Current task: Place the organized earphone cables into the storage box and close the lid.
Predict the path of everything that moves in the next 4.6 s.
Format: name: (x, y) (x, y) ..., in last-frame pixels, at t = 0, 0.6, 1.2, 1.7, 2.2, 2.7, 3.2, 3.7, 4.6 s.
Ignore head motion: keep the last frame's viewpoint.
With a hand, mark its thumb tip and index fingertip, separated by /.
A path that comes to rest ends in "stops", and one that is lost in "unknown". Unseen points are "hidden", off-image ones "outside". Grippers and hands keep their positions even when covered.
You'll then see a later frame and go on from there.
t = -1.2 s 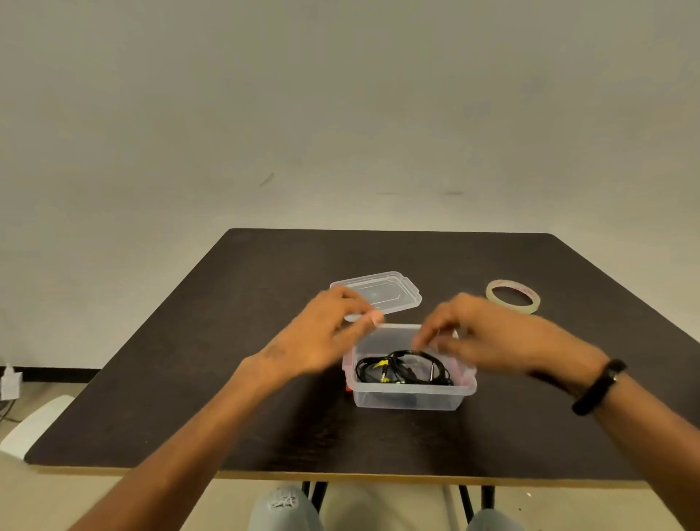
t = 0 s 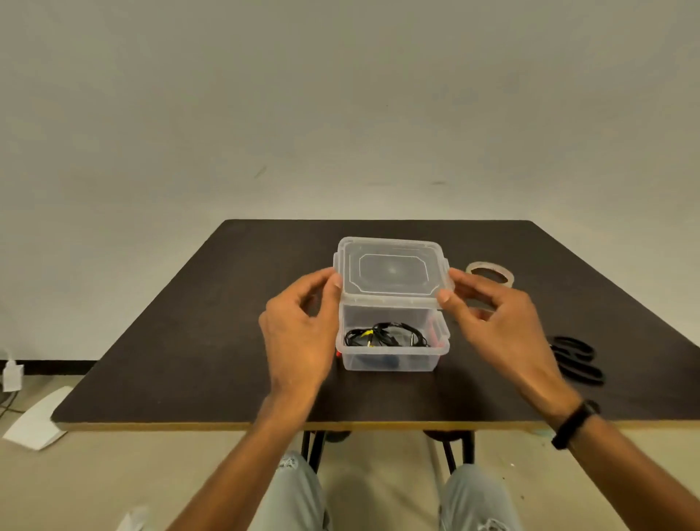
clear plastic lid: (392, 270) (395, 320) (389, 321) (387, 310) (388, 239) (380, 208) stops
clear storage box with red latches: (392, 342) (392, 342) (388, 348) (387, 336) (387, 260) (381, 223) stops
roll of tape: (490, 275) (490, 275) (490, 275) (490, 275) (490, 275) (490, 275) (490, 275) (491, 277) (587, 329)
black scissors: (560, 356) (560, 356) (560, 356) (560, 356) (560, 356) (560, 356) (560, 356) (560, 356) (567, 342)
left hand: (334, 278)/(333, 265) (339, 318)/(337, 314) (345, 320)/(336, 331) (342, 301)/(336, 308) (360, 232)/(359, 247) (365, 214)/(360, 209) (410, 253)/(404, 241) (482, 329)/(484, 298) (483, 348)/(491, 338)
right hand: (445, 290)/(448, 266) (430, 350)/(445, 313) (433, 322)/(433, 328) (429, 310)/(439, 305) (418, 244)/(420, 247) (406, 217)/(406, 217) (452, 249)/(458, 237) (511, 290)/(502, 286) (590, 342)/(577, 319)

